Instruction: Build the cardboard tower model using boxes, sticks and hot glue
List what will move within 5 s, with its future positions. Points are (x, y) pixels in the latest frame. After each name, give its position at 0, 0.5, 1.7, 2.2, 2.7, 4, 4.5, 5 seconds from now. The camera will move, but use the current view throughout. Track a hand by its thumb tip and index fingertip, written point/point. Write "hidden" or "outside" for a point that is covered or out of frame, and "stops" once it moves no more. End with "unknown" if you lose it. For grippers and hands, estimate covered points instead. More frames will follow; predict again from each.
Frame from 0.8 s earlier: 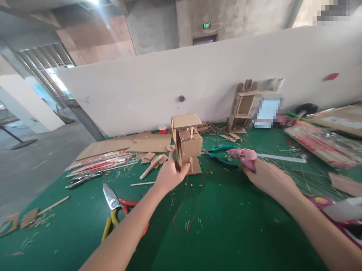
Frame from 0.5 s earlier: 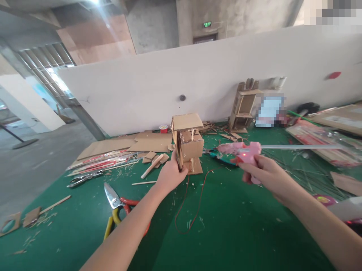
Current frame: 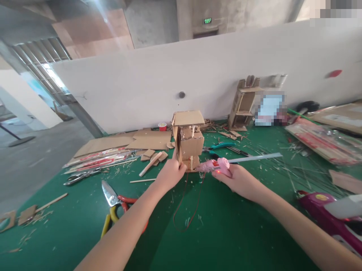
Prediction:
pink hot glue gun: (218, 166) (217, 166) (213, 173) (213, 174) (214, 172) (214, 169) (215, 168) (216, 164)
right hand: (213, 172)/(226, 180) (212, 172)/(224, 181) (211, 179)/(213, 181) (212, 179)/(218, 182) (213, 178)/(215, 181) (212, 176)/(225, 184) (212, 175)/(221, 181) (212, 171)/(225, 180)

